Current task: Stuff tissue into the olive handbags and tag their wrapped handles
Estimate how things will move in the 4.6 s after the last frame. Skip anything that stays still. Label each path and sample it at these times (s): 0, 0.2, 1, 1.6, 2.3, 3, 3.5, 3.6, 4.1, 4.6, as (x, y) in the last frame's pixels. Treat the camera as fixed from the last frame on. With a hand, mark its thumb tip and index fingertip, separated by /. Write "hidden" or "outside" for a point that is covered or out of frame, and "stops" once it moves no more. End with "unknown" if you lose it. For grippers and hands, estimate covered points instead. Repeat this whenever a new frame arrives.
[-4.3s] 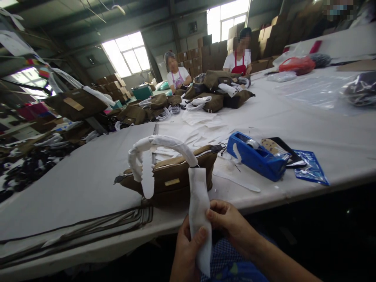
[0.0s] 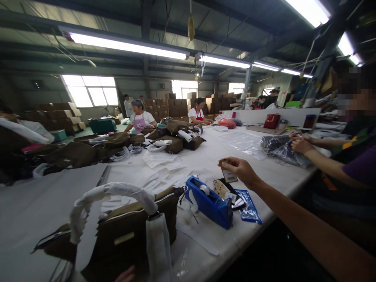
olive handbag with wrapped handles: (117, 239) (117, 239) (117, 239) (116, 250) (117, 248) (112, 244) (112, 241) (112, 242) (109, 244) (112, 240)
brown paper hang tag: (229, 173) (221, 226) outside outside outside hidden hidden hidden outside hidden
right hand: (221, 165)/(218, 165) (206, 213)/(202, 212) outside (109, 231)/(114, 235) (122, 270)/(113, 255) (117, 280)/(112, 261) (124, 256)/(116, 256) (123, 257)/(113, 258) (123, 254)/(117, 260) (124, 251)/(117, 240)

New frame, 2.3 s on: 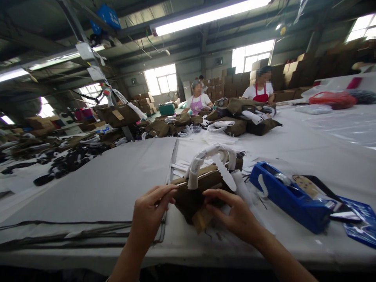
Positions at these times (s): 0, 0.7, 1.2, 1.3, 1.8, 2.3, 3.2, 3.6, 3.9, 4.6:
olive handbag with wrapped handles: (206, 190) (202, 187) (200, 186) (200, 186) (200, 186) (200, 184) stops
brown paper hang tag: (201, 219) hidden hidden hidden (205, 214) hidden hidden hidden hidden (204, 201)
left hand: (173, 193)/(177, 189) (199, 199)/(205, 195) (195, 198)/(198, 193) (196, 199)/(198, 194) (199, 199)/(203, 196) (203, 206)/(209, 200) (202, 202)/(206, 202) stops
right hand: (209, 205)/(203, 194) (204, 210)/(203, 197) (208, 199)/(203, 195) (207, 199)/(201, 196) (210, 196)/(207, 197) (210, 195)/(206, 186) (208, 193)/(208, 187) (204, 194)/(205, 188) (204, 195)/(205, 189) (207, 193)/(208, 195)

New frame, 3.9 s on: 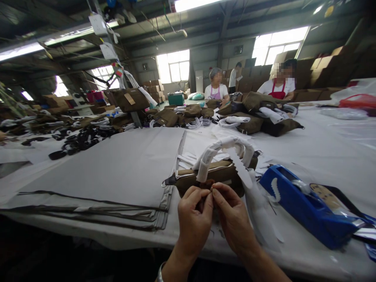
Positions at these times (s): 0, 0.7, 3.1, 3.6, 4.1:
olive handbag with wrapped handles: (210, 179) (215, 178) hidden hidden outside
olive handbag with wrapped handles: (245, 125) (245, 125) (242, 119) (257, 115) (260, 124)
right hand: (215, 192)/(215, 186) (217, 190)/(218, 193) (227, 123)/(228, 122) (270, 79)/(268, 82) (261, 80)/(261, 83)

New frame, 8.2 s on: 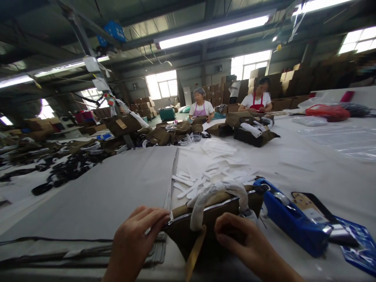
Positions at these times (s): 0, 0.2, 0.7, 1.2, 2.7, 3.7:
brown paper hang tag: (195, 252) (205, 245) (197, 246) (200, 247) (211, 231) (211, 235)
left hand: (168, 220)/(171, 216) (166, 222)/(167, 219) (160, 232)/(161, 228) unknown
right hand: (215, 234)/(215, 231) (214, 231)/(213, 229) (204, 226)/(201, 223) (203, 220)/(197, 220) (214, 219)/(216, 213) (211, 223)/(216, 215)

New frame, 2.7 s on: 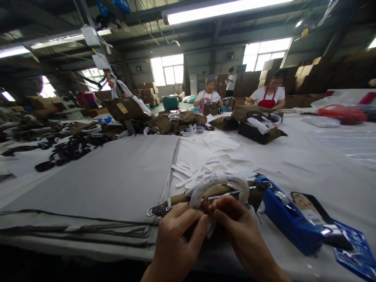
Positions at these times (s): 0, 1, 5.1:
left hand: (203, 218)/(207, 226) (204, 219)/(211, 222) (185, 170)/(189, 170)
right hand: (213, 213)/(216, 207) (211, 216)/(216, 208) (206, 160)/(202, 162)

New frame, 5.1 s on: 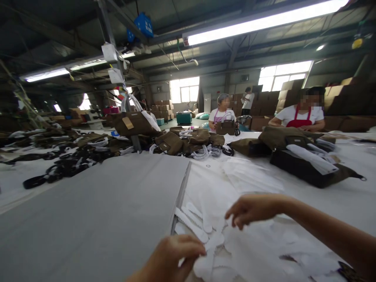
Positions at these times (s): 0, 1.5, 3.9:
left hand: (196, 243)/(203, 243) (191, 226)/(199, 219) outside

